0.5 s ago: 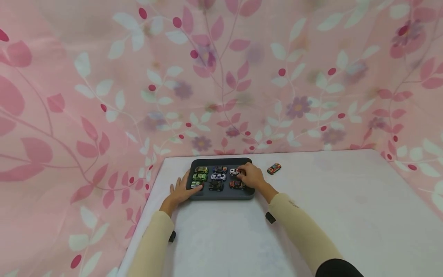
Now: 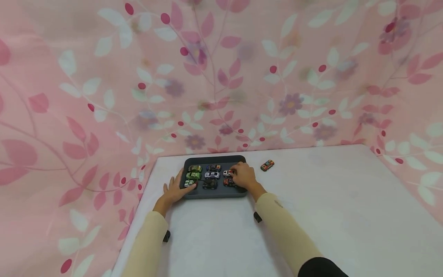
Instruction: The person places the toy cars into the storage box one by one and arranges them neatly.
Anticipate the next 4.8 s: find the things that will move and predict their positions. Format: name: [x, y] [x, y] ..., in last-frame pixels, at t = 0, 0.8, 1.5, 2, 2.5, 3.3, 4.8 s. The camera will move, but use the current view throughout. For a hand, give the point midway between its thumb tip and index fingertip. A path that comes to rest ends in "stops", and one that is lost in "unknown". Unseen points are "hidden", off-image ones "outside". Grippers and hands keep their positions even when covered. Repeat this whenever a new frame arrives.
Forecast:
orange and black toy car: [267, 165] [267, 165] [267, 165] [267, 165] [267, 165] [266, 167] [240, 156]
right hand: [229, 173] [231, 173] [230, 172] [249, 155] [271, 161] [260, 171] [238, 157]

